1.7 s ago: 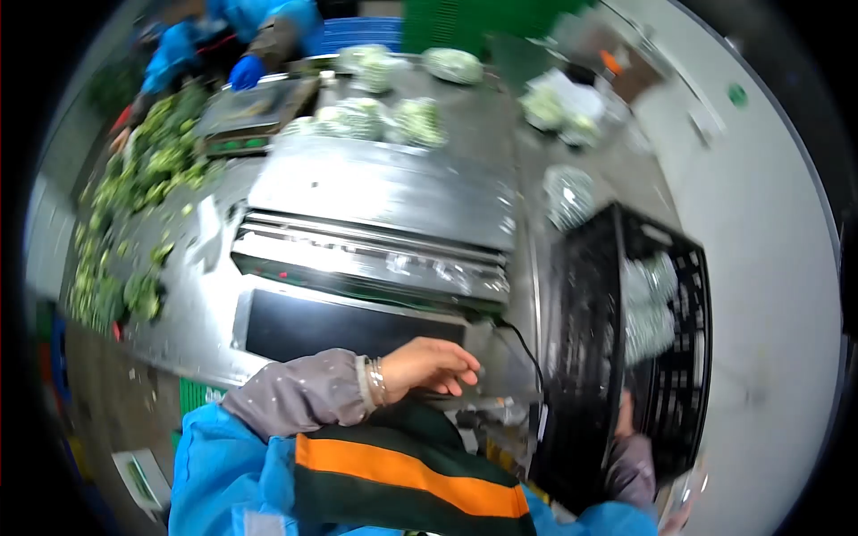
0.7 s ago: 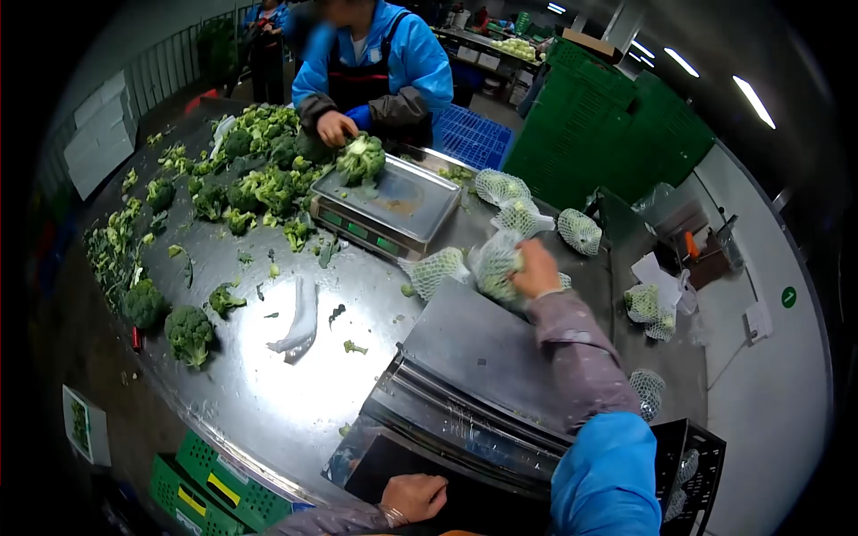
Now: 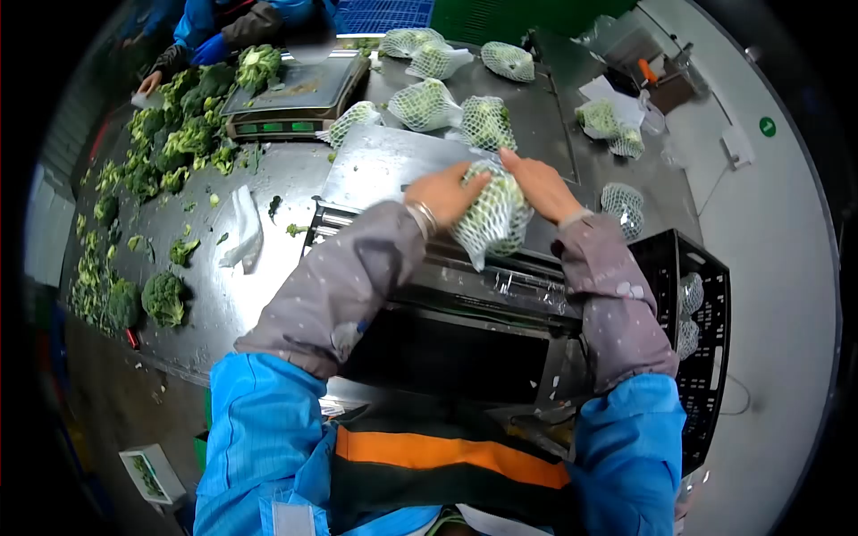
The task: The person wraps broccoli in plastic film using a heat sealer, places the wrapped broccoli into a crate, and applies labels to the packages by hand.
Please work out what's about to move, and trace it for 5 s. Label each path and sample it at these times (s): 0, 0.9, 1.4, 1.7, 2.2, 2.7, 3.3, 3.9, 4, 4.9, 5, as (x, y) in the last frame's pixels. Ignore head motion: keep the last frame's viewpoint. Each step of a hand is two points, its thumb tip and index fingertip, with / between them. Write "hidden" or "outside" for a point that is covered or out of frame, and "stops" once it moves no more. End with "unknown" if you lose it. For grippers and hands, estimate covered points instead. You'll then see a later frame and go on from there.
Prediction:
broccoli in white foam net: (491, 210) (500, 210) (488, 203) (484, 346) (460, 386) (470, 387) (478, 457) (549, 396) (643, 397) hidden hidden
clear plastic film: hidden (504, 243) (489, 217) (482, 311) (463, 371) hidden hidden hidden hidden hidden hidden
left hand: (488, 177)/(471, 168) (358, 178)/(384, 192) (466, 228)/(486, 170) (459, 376)/(469, 346) (411, 406)/(412, 411) (468, 367)/(472, 347) (475, 465)/(494, 423) (537, 375)/(540, 370) (616, 401)/(612, 371) unknown
right hand: (503, 162)/(499, 160) (677, 244)/(672, 260) (507, 229)/(508, 186) (511, 392)/(495, 346) (531, 417)/(515, 420) (487, 382)/(489, 372) (476, 438)/(489, 430) (550, 449)/(599, 390) (660, 438)/(688, 382) unknown

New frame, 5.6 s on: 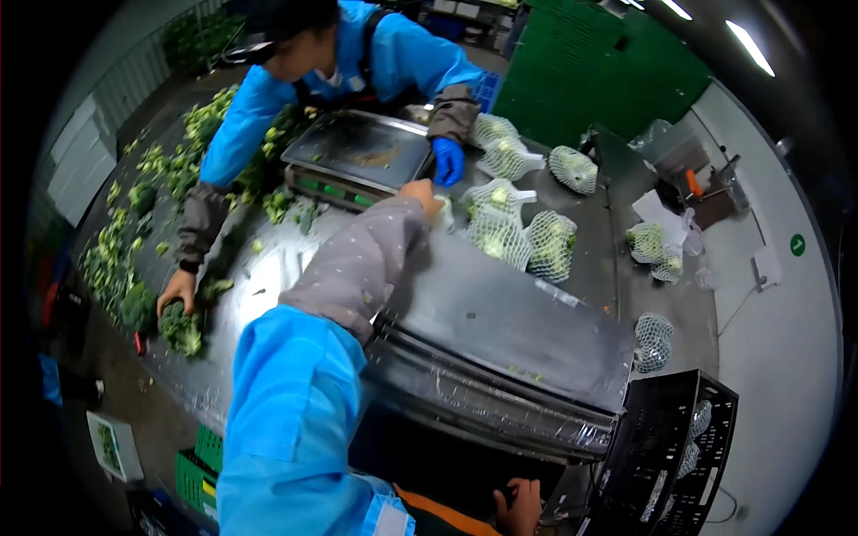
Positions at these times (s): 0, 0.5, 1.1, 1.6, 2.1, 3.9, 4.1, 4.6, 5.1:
broccoli in white foam net: (437, 212) (483, 191) (562, 348) (567, 350) (567, 350) (521, 508) outside outside outside
clear plastic film: hidden hidden hidden (533, 415) (580, 343) hidden hidden hidden hidden
left hand: (440, 207)/(427, 193) (487, 181)/(470, 168) (581, 305)/(572, 288) (457, 388)/(476, 383) (526, 291)/(561, 279) (518, 495)/(518, 494) (521, 503)/(519, 497) outside (488, 517)/(503, 514)
right hand: (498, 492)/(510, 486) (500, 493)/(513, 485) (598, 372)/(611, 341) (594, 435)/(590, 431) (646, 337)/(643, 318) (534, 509)/(535, 510) (558, 524)/(564, 527) (540, 524)/(544, 521) outside/(569, 532)

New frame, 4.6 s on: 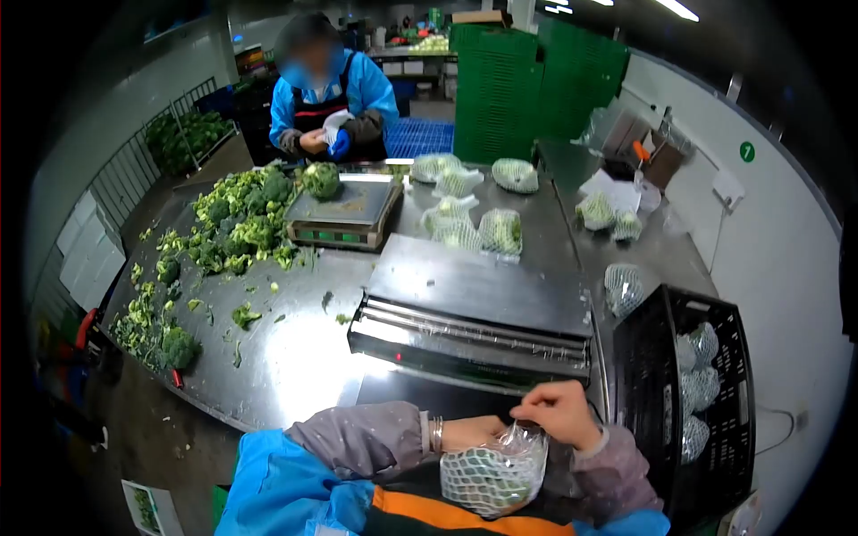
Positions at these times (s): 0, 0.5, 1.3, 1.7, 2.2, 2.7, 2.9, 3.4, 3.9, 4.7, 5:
broccoli in white foam net: (493, 473) (469, 459) (713, 423) (707, 430) stops
broccoli in white foam net: (457, 236) (457, 236) (457, 236) (457, 236) (468, 225) (481, 212) (487, 205) (486, 287) stops
left hand: (506, 450)/(507, 455) (462, 423)/(484, 429) (537, 429)/(541, 432) (476, 406)/(477, 402) (464, 410)/(459, 393) (467, 403)/(461, 396) (465, 408)/(460, 393) (440, 407)/(444, 396) (379, 313)/(391, 306) (408, 320)/(411, 319) (421, 301)/(419, 305)
right hand: (507, 415)/(512, 415) (523, 489)/(544, 426) (732, 423)/(718, 426) (736, 358)/(742, 351) (459, 227)/(457, 207) (448, 247)/(446, 234) (482, 262)/(477, 249) (505, 282)/(504, 264) (547, 317)/(544, 297) (560, 347)/(559, 345) (559, 330)/(558, 334)

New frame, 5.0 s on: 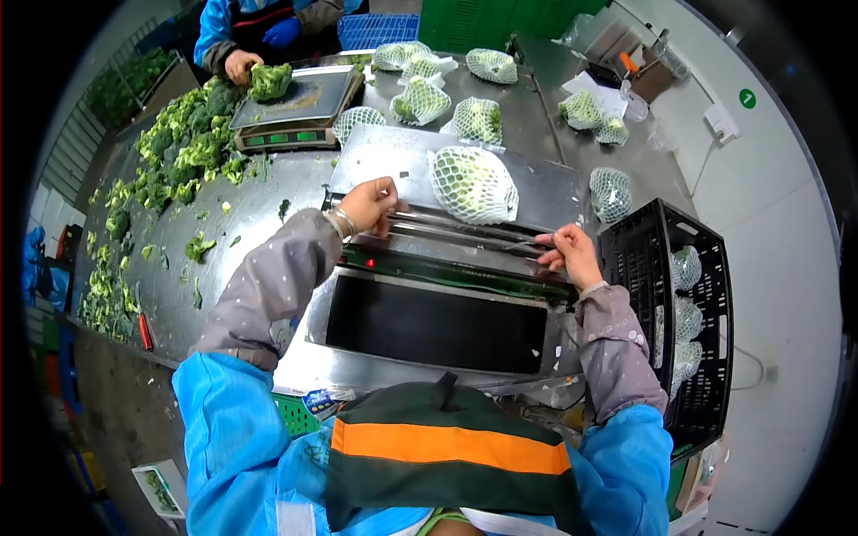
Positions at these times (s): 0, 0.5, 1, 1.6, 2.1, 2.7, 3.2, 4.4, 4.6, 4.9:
broccoli in white foam net: (473, 184) (473, 184) (488, 252) (462, 344) (470, 366) (476, 441) (430, 424) (639, 422) hidden hidden
clear plastic film: (466, 232) (479, 149) (481, 240) (440, 328) hidden hidden hidden hidden hidden hidden
left hand: (395, 201)/(393, 206) (383, 103)/(404, 89) (458, 265)/(470, 247) (415, 357)/(415, 364) (467, 337)/(473, 338) (478, 406)/(473, 398) (430, 454)/(430, 371) (503, 357)/(505, 343) (478, 341)/(478, 335) (452, 310)/(445, 310)
right hand: (555, 234)/(554, 239) (581, 144)/(574, 127) (522, 295)/(505, 261) (537, 364)/(521, 374) (501, 355)/(501, 354) (465, 396)/(487, 388) (418, 366)/(399, 368) (654, 398)/(650, 398) (655, 382)/(654, 383) (708, 315)/(712, 314)

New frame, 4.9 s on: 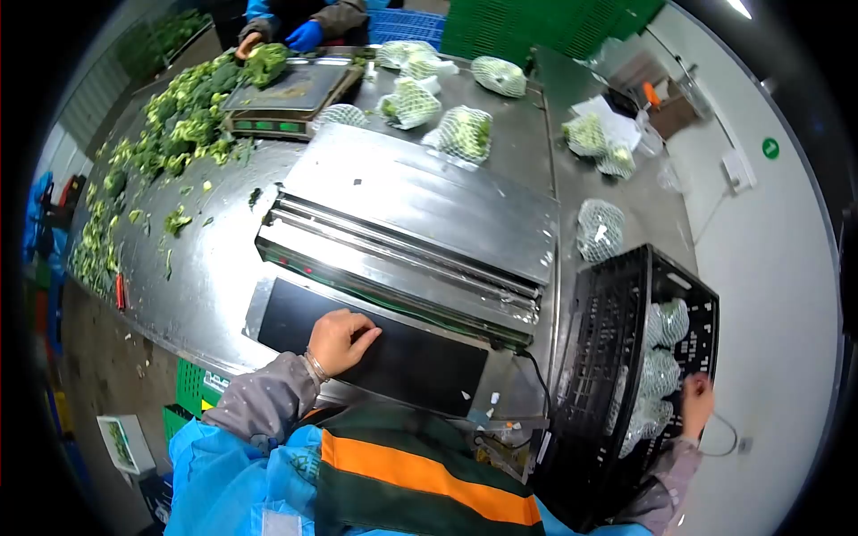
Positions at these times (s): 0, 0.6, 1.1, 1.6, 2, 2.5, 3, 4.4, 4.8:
broccoli in white foam net: (339, 119) (339, 128) (397, 81) (451, 198) (458, 180) (434, 198) (452, 190) (455, 175) (455, 175)
left hand: (377, 334)/(370, 332) (367, 328)/(358, 330) (363, 322)/(356, 324) (367, 220)/(350, 178) (435, 144)/(429, 137) (410, 132)/(413, 162) (430, 155)/(436, 152) (335, 221)/(337, 221) (300, 148)/(297, 158)
right hand: (682, 384)/(687, 383) (323, 109)/(350, 85) (404, 62)/(399, 67) (478, 146)/(472, 143) (497, 149)/(493, 143) (471, 164)/(457, 200) (498, 172)/(489, 177) (513, 281)/(513, 280) (595, 262)/(594, 267)

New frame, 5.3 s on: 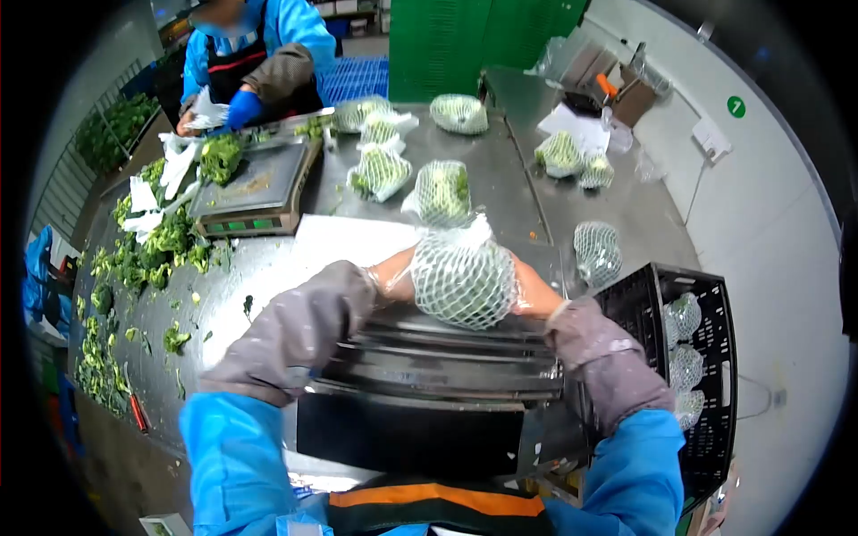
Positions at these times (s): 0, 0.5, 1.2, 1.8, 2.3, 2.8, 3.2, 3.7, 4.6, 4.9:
broccoli in white foam net: (464, 277) (437, 462) (432, 483) (475, 484) (413, 532) outside (524, 496) (679, 466) hidden hidden
broccoli in white foam net: (220, 158) hidden hidden hidden hidden hidden hidden hidden (267, 263) (256, 247)
clear plastic film: (463, 301) (429, 437) (438, 474) hidden hidden hidden hidden hidden hidden hidden
left hand: (445, 292)/(464, 265) (400, 490)/(415, 468) (359, 474)/(372, 482) (454, 453)/(454, 455) (445, 471)/(457, 467) (452, 533)/(471, 498) (476, 473)/(499, 462) (529, 491)/(537, 481) (251, 277)/(237, 259) (228, 256)/(221, 242)
right hand: (486, 303)/(480, 259) (477, 488)/(464, 449) (538, 455)/(529, 477) (499, 449)/(507, 449) (427, 504)/(437, 502) (454, 501)/(448, 474) (492, 518)/(535, 477) (672, 465)/(696, 440) (694, 436)/(706, 425) (703, 426)/(714, 406)

